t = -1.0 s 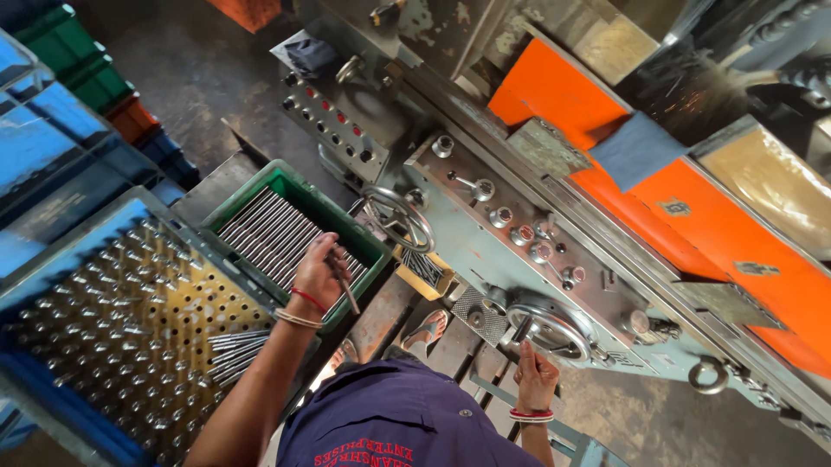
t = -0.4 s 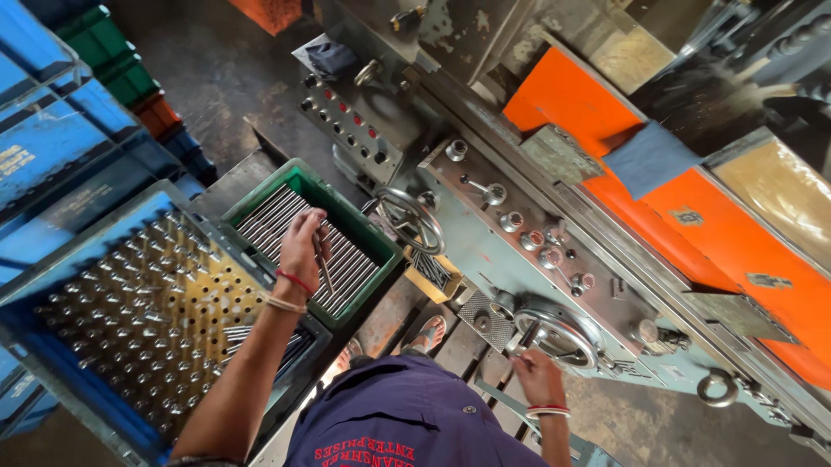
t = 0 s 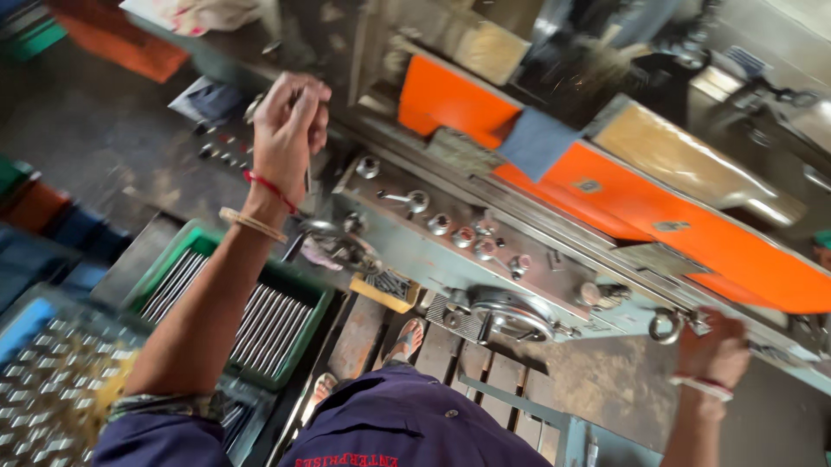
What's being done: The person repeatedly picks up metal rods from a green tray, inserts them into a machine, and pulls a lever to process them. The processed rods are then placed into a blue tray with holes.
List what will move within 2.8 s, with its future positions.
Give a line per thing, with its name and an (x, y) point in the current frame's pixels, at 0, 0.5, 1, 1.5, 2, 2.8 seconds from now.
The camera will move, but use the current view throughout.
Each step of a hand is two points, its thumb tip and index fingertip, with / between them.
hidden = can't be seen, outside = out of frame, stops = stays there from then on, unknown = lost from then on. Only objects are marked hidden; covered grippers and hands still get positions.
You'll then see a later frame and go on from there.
metal rod: (306, 156) (564, 62) hidden hidden hidden (601, 90)
dark metal machine lever: hidden (828, 127) outside outside outside (824, 107)
left hand: (314, 90)/(323, 98) outside (624, 47)/(619, 54) (615, 86)/(610, 92) (613, 89)/(608, 94) (621, 15)/(621, 31)

